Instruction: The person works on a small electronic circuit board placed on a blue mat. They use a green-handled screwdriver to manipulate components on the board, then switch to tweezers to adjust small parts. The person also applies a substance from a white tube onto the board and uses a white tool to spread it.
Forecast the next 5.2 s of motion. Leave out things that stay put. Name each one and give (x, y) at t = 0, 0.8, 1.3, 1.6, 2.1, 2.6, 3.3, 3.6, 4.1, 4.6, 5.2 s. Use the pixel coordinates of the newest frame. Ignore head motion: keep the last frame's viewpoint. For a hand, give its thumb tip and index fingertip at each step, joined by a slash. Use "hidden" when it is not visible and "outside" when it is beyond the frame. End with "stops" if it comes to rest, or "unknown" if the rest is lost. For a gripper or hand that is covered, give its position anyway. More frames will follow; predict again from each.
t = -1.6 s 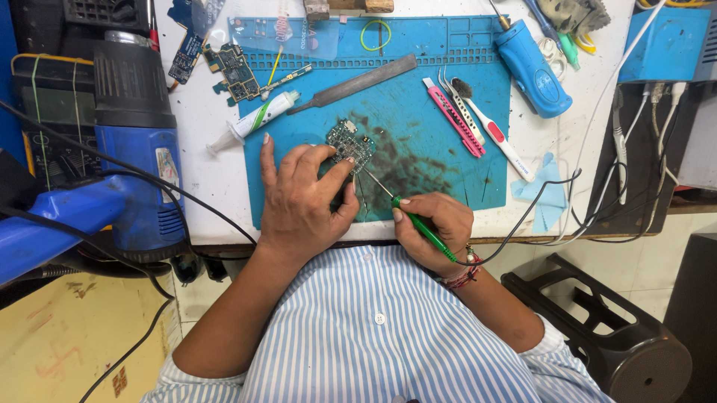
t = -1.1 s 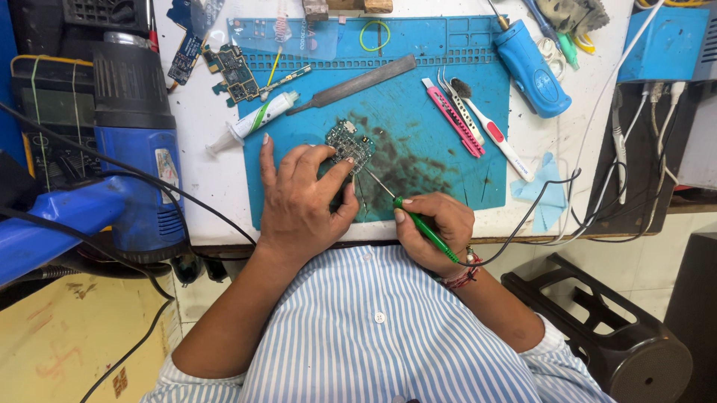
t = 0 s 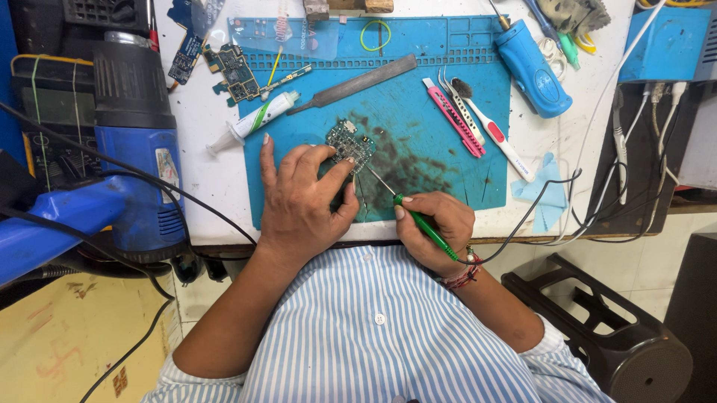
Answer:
small green circuit board: (348, 147) (348, 146) (348, 146) (348, 147) (348, 147) (348, 147) (348, 146) (347, 146) (364, 152) (361, 151) (365, 146)
green-handled soldering iron: (422, 224) (419, 225) (421, 225) (419, 225) (422, 227) (421, 225) (423, 222) (426, 217) (452, 207) (453, 211) (438, 207)
right hand: (401, 210)/(407, 203) (397, 211)/(404, 205) (399, 211)/(407, 205) (398, 211)/(405, 204) (399, 211)/(406, 205) (398, 212)/(405, 204) (400, 207)/(407, 202) (406, 202)/(413, 196) (434, 191)/(443, 179) (434, 192)/(440, 186) (417, 193)/(424, 184)

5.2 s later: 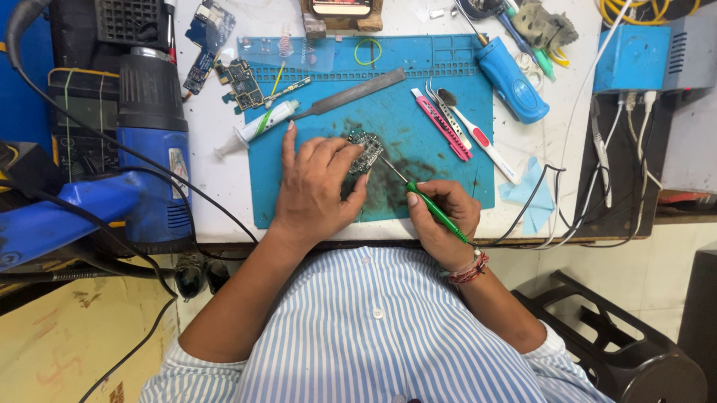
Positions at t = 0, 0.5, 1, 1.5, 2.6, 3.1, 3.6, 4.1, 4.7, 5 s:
green-handled soldering iron: (434, 209) (426, 201) (424, 197) (424, 195) (426, 195) (474, 220) outside outside outside outside
left hand: (363, 180)/(357, 148) (362, 181)/(357, 154) (363, 180)/(358, 154) (363, 181)/(357, 154) (364, 181)/(359, 154) (364, 180)/(360, 153) (367, 181)/(362, 155) (366, 179)/(361, 153) (367, 178)/(361, 141) (366, 170)/(350, 128)
right hand: (414, 197)/(420, 188) (408, 199)/(414, 191) (408, 200)/(412, 191) (408, 198)/(413, 190) (409, 199)/(414, 191) (448, 209)/(451, 204) outside outside outside/(710, 88) (526, 113)/(532, 108)

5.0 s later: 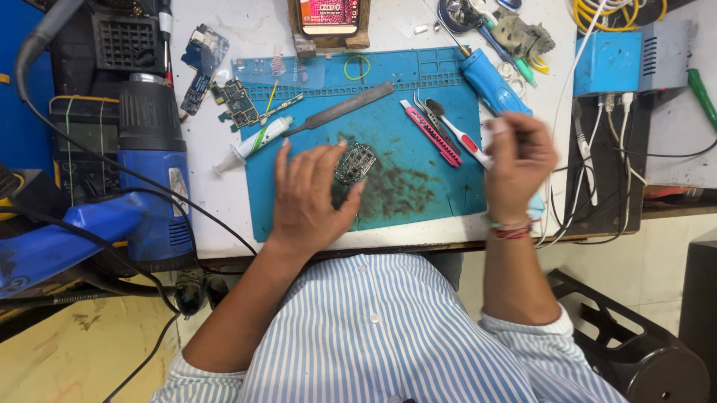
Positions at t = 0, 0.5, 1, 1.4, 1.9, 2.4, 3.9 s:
curved metal tweezers: (437, 125) (434, 121) (448, 123) (431, 154) (419, 159) (399, 162) (420, 164)
white syringe tube with green label: (254, 143) (255, 144) (258, 151) (302, 166) (304, 166) (305, 166) (208, 98)
left hand: (355, 181)/(336, 143) (266, 159)/(244, 133) (268, 161)/(254, 144) (303, 172)/(302, 149) (303, 173)/(304, 152) (302, 174)/(304, 153) (310, 167)/(293, 138)
right hand: (503, 119)/(509, 114) (430, 133)/(441, 128) (441, 127)/(451, 129) (414, 150)/(419, 141) (397, 163)/(398, 148) (375, 164)/(375, 152) (400, 167)/(401, 152)

